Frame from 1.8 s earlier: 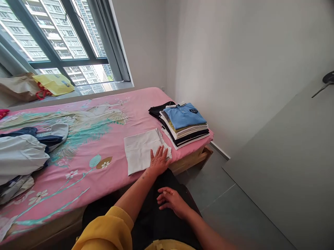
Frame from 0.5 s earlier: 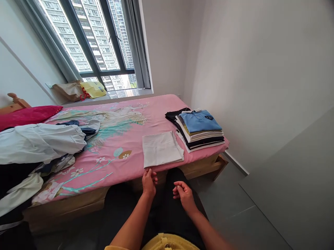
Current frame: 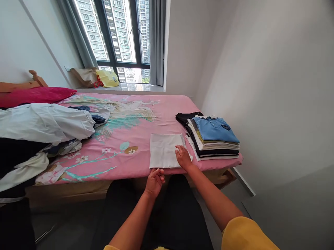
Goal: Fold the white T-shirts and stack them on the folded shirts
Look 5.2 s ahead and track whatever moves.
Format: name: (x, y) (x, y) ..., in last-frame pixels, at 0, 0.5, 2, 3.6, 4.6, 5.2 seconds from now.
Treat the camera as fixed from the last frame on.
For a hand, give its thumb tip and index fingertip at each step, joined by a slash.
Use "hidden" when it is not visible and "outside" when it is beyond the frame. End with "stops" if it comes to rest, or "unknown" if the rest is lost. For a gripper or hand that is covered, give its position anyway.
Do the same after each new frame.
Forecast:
white T-shirt with black lettering: (168, 151) (168, 151) (168, 151) (158, 142) (155, 153) (157, 159)
left hand: (161, 169)/(159, 170) (154, 165)/(158, 169) (160, 139)/(157, 134) (158, 157)/(163, 155) (140, 171)/(137, 172) (138, 165)/(136, 166)
right hand: (177, 150)/(175, 146) (173, 151)/(174, 146) (172, 151)/(173, 144) (176, 145)/(172, 145) (174, 160)/(175, 161) (171, 161)/(171, 160)

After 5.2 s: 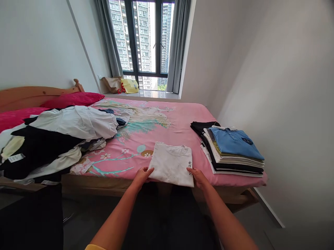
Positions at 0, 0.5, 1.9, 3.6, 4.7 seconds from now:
white T-shirt with black lettering: (172, 165) (171, 198) (174, 159) stops
left hand: (155, 167)/(152, 168) (146, 205)/(152, 196) (157, 153)/(155, 154) (158, 150)/(157, 152) (165, 149)/(157, 143)
right hand: (186, 168)/(186, 167) (197, 198)/(188, 193) (198, 157)/(198, 156) stops

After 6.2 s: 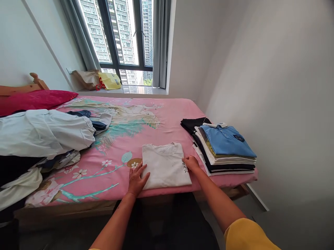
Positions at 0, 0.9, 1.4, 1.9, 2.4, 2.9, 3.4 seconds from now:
white T-shirt with black lettering: (165, 165) (165, 166) (163, 166) (178, 165) (234, 122) (224, 135) (224, 134)
left hand: (148, 173)/(147, 166) (148, 165)/(144, 160) (150, 166)/(152, 166) unknown
right hand: (184, 158)/(185, 160) (181, 160)/(183, 158) (181, 163)/(181, 162) (209, 158)/(201, 149) (272, 117)/(262, 112) (248, 133)/(245, 134) (249, 126)/(248, 123)

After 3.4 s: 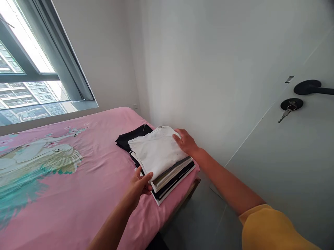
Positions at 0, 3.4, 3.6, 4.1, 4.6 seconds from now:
white T-shirt with black lettering: (158, 151) (164, 185) stops

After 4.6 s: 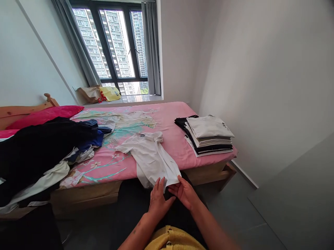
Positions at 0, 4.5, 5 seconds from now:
white T-shirt with black lettering: (152, 160) (161, 203) (156, 183)
left hand: (170, 195)/(164, 179) (149, 197)/(151, 197) (105, 175)/(110, 163)

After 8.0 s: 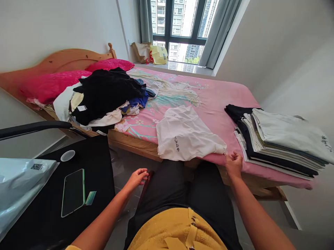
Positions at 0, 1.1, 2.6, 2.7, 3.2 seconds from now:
white T-shirt with black lettering: (185, 135) (187, 136) (196, 148) (196, 146) (197, 143)
left hand: (148, 164)/(149, 163) (173, 158)/(170, 162) (197, 187)/(192, 195) (202, 184)/(203, 189) (200, 191)/(199, 198)
right hand: (224, 154)/(231, 152) (193, 156)/(191, 157) (221, 170)/(221, 168) (204, 184)/(208, 174) (197, 184)/(198, 175)

